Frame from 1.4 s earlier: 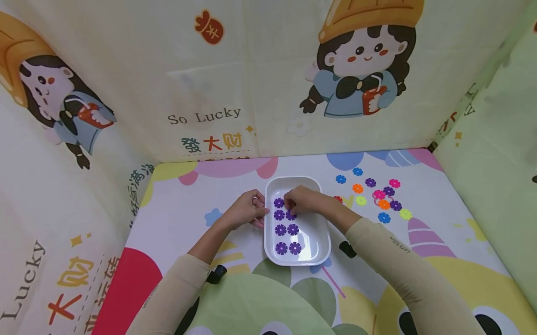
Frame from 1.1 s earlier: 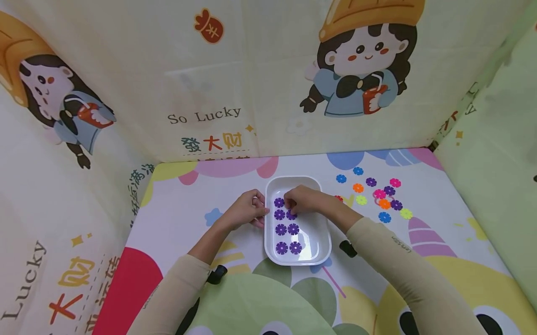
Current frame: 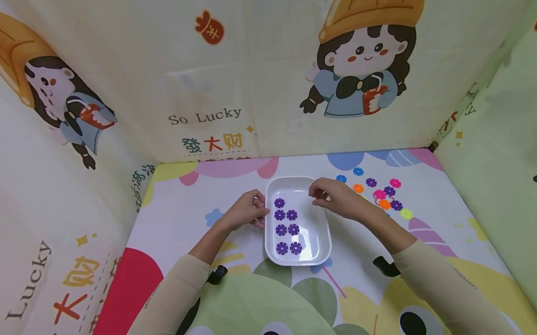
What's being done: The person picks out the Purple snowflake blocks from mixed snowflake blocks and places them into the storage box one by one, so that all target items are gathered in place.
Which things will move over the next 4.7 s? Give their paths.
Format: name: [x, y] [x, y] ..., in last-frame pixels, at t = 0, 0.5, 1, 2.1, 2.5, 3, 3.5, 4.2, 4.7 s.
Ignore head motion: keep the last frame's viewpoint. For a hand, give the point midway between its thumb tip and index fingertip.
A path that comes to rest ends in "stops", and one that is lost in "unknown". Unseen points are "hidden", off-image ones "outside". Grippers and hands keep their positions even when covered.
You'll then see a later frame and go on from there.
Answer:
purple snowflake block: [396, 205] hidden hidden [395, 205] [396, 203] [395, 202] [394, 201] [366, 197] [337, 199]
right hand: [312, 202] [352, 196] [381, 196] [398, 206] [399, 206] [397, 206] [396, 204] [368, 197] [339, 201]

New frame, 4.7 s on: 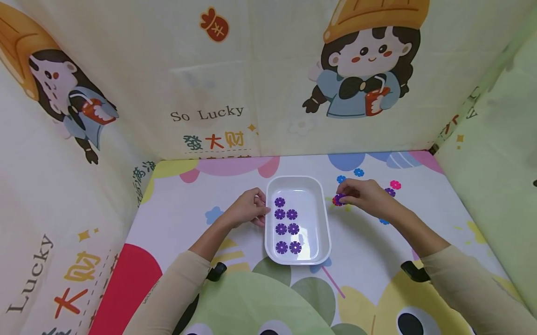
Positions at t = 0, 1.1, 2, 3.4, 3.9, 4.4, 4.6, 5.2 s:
purple snowflake block: [338, 199] [304, 223] [305, 237] [308, 244] stops
right hand: [341, 201] [302, 226] [301, 240] [303, 244] [300, 236] [315, 220] [328, 210] [376, 190]

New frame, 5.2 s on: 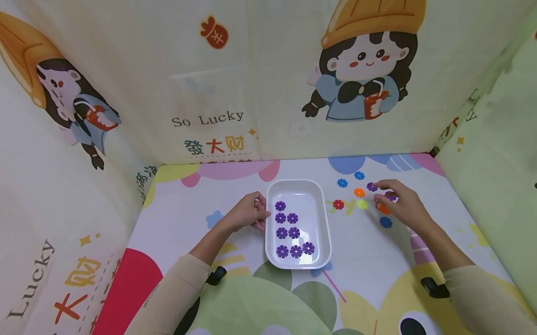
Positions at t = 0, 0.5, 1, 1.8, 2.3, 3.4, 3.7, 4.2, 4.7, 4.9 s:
purple snowflake block: [391, 195] [391, 195] [390, 195] [391, 195] [393, 195] [370, 191] [354, 194] [328, 202] [311, 212] [307, 217]
right hand: [376, 193] [394, 191] [392, 195] [393, 197] [395, 197] [371, 192] [356, 195] [329, 203] [309, 215] [305, 220]

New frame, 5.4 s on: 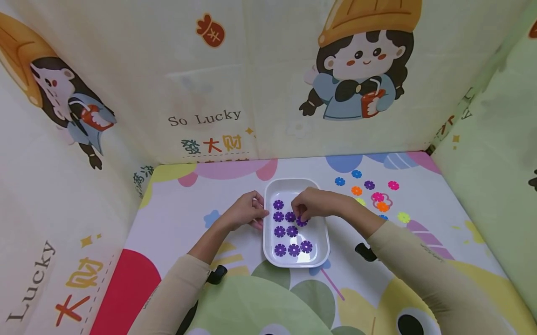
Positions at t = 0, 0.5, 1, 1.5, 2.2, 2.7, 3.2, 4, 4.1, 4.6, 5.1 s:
right hand: [298, 223] [300, 227] [299, 231] [300, 232] [299, 227] [306, 215] [329, 193] [370, 180] [372, 180] [372, 186] [371, 187]

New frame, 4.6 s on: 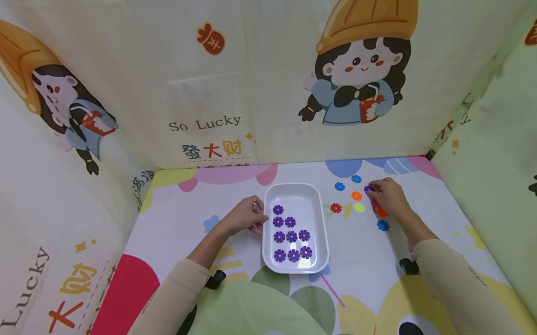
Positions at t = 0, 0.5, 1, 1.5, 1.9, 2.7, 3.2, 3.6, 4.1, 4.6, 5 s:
purple snowflake block: [369, 190] [369, 188] [370, 189] [367, 187] [359, 187] [322, 194] [307, 206] [300, 212] [301, 217] stops
right hand: [371, 190] [371, 191] [372, 190] [370, 188] [361, 187] [321, 195] [305, 207] [298, 215] [298, 219] stops

